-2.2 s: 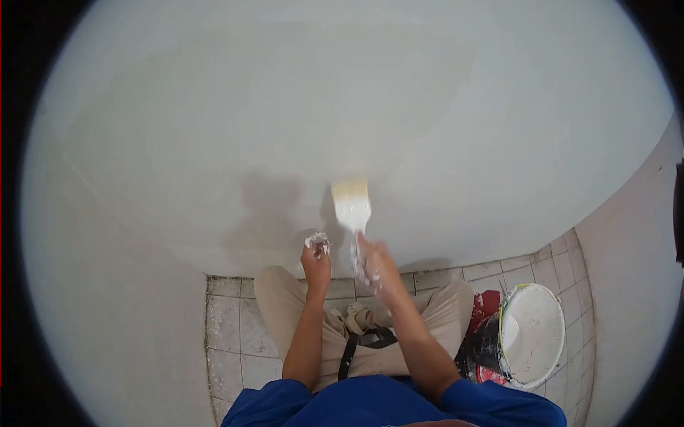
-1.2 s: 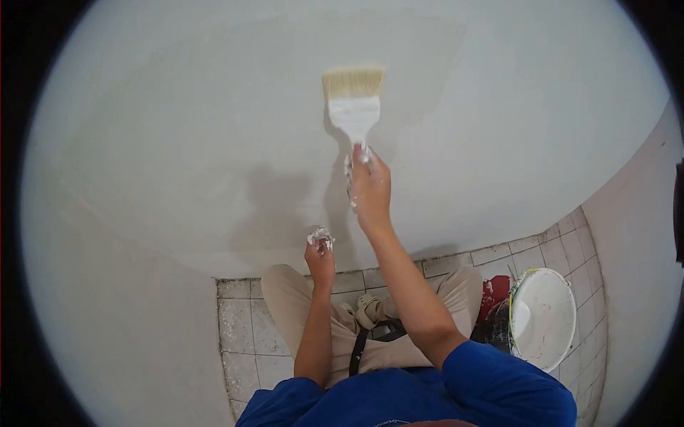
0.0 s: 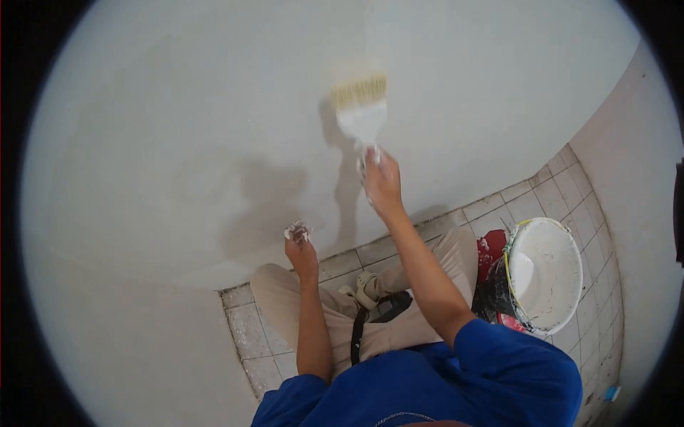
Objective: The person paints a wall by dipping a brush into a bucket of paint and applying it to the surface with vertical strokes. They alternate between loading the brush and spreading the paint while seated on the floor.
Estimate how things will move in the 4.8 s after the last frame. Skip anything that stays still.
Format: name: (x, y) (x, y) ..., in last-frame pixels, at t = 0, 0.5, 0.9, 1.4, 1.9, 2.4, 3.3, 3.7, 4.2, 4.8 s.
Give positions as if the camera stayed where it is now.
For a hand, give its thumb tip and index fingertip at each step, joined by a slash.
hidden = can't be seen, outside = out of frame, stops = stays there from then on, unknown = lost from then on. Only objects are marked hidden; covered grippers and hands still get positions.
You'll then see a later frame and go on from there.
wide white paintbrush: (362, 120) (387, 185) (354, 133) (359, 155) (393, 159) (366, 160) (340, 207) (340, 210) (343, 212) (337, 212)
left hand: (302, 236)/(300, 225) (300, 234)/(298, 223) (300, 235)/(299, 222) (300, 236)/(298, 223) (303, 233)/(300, 222) (319, 234)/(317, 224) (352, 234)/(355, 227) (353, 238)/(354, 228) (356, 238)/(358, 231) (351, 235)/(354, 228)
right hand: (364, 153)/(357, 163) (389, 208)/(381, 202) (363, 162)/(369, 152) (361, 177)/(366, 169) (386, 181)/(382, 179) (374, 184)/(370, 189) (359, 231)/(361, 231) (340, 226)/(367, 197) (372, 199)/(389, 193) (375, 179)/(413, 166)

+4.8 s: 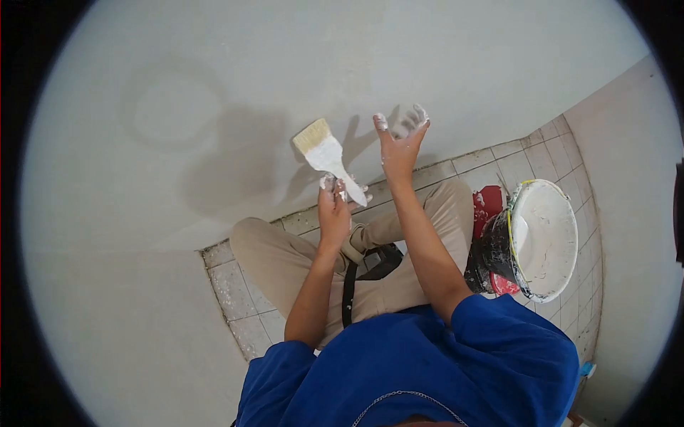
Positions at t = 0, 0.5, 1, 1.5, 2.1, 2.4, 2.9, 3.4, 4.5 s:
wide white paintbrush: (325, 156) (325, 154) (348, 152) (342, 153) (346, 151) (352, 154) (348, 154) (350, 150) (349, 161)
left hand: (341, 183)/(345, 174) (337, 183)/(342, 173) (349, 188)/(356, 180) (346, 185)/(351, 180) (347, 184)/(354, 178) (350, 185)/(357, 179) (352, 185)/(355, 178) (354, 186)/(356, 181) (356, 192)/(347, 185)
right hand: (372, 118)/(414, 108) (388, 119)/(431, 99) (341, 167)/(393, 125) (380, 127)/(433, 111) (350, 168)/(400, 119) (353, 144)/(412, 96) (360, 133)/(428, 101) (345, 157)/(405, 123) (349, 163)/(400, 125)

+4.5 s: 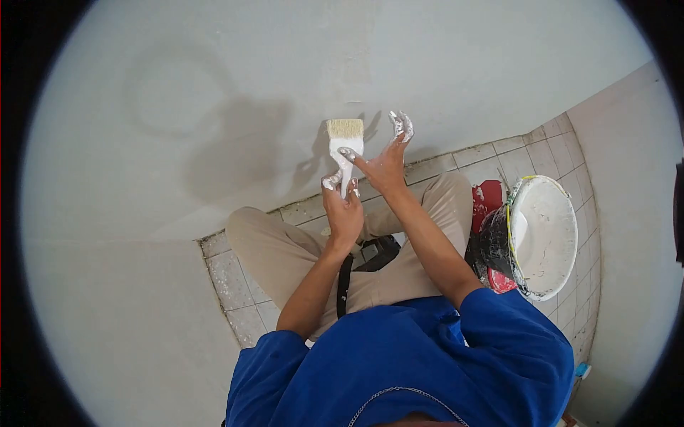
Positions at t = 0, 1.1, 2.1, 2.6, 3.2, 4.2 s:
right hand: (346, 153)/(399, 115) (365, 99)/(405, 76) (340, 161)/(394, 118) (330, 160)/(387, 120) (362, 135)/(411, 127) (344, 141)/(385, 121)

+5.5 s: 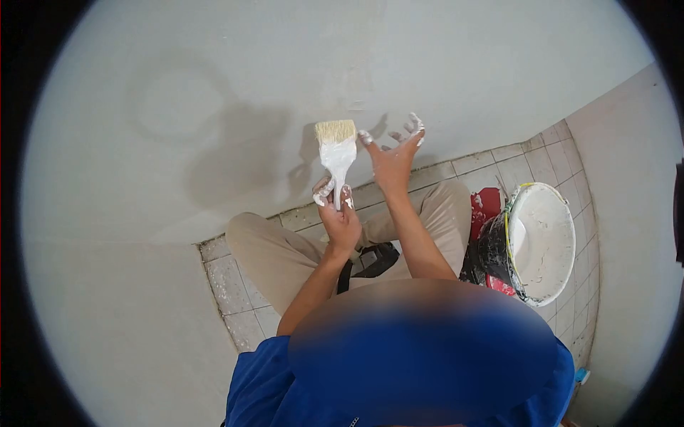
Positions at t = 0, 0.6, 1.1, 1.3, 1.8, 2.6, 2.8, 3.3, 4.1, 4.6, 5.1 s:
wide white paintbrush: (338, 155) (355, 150) (370, 148) (358, 128) (367, 111) (357, 125) (364, 164) (365, 122) (351, 127) (369, 110) (354, 120)
left hand: (346, 191)/(334, 180) (347, 185)/(347, 174) (321, 190)/(312, 170) (307, 182)/(297, 169) (309, 185)/(299, 167) (309, 187)/(300, 168) (309, 185)/(300, 168) (312, 184)/(303, 168) (307, 183)/(300, 166) (303, 178)/(299, 165) (305, 184)/(299, 169)
right hand: (363, 133)/(410, 118) (363, 168)/(351, 167) (368, 169)/(362, 162) (361, 152)/(355, 153) (377, 132)/(371, 145) (361, 144)/(355, 156) (369, 174)/(364, 185) (376, 153)/(385, 138) (355, 108)/(357, 109) (391, 144)/(381, 139) (348, 138)/(362, 127)

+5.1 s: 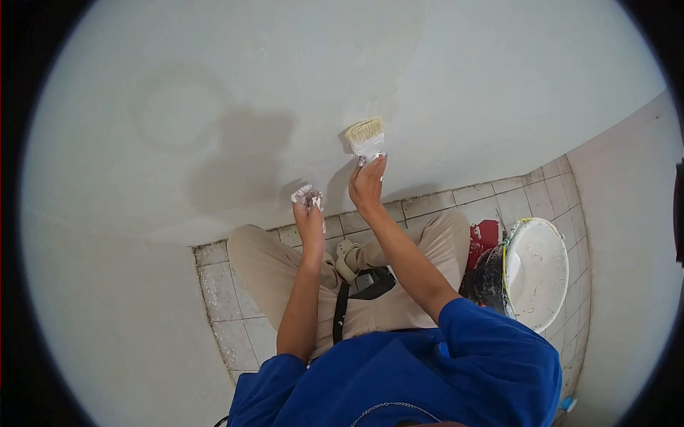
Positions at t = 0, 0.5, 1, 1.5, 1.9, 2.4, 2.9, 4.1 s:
wide white paintbrush: (368, 145) (375, 177) (363, 175) (365, 168) (358, 168) (368, 157) (375, 174) (374, 150)
right hand: (360, 162)/(374, 153) (362, 176)/(364, 167) (367, 186)/(373, 178) (389, 180)/(392, 164) (389, 179)/(391, 156) (392, 163)/(392, 152) (399, 186)/(413, 186) (369, 163)/(375, 155)

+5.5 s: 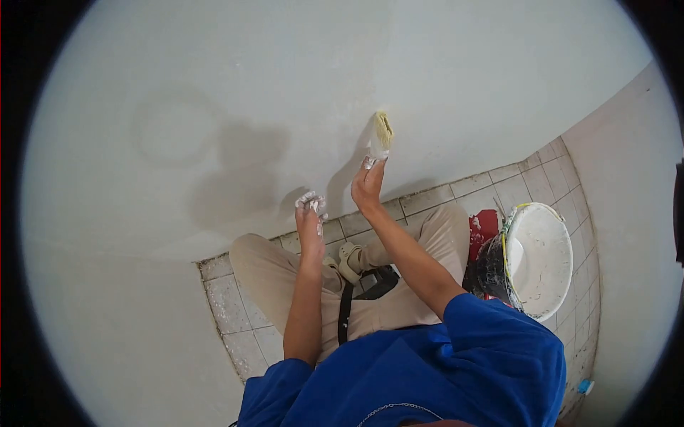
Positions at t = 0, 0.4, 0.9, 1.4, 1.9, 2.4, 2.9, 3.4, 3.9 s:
wide white paintbrush: (381, 139) (379, 145) (387, 149) (371, 170) (364, 154) (530, 209) (531, 271) (525, 269) (554, 300)
left hand: (313, 208)/(311, 194) (314, 203)/(313, 192) (315, 206)/(313, 194) (316, 203)/(315, 194) (315, 203)/(316, 194) (360, 216)/(362, 201) (518, 276)/(528, 262) (510, 277)/(519, 265) (509, 280)/(517, 267)
right hand: (366, 159)/(373, 148) (371, 157)/(379, 149) (375, 165)/(383, 159) (375, 188)/(369, 205) (373, 171)/(370, 194) (541, 235)/(536, 241) (536, 281)/(540, 272) (531, 278)/(535, 269) (558, 325)/(572, 308)

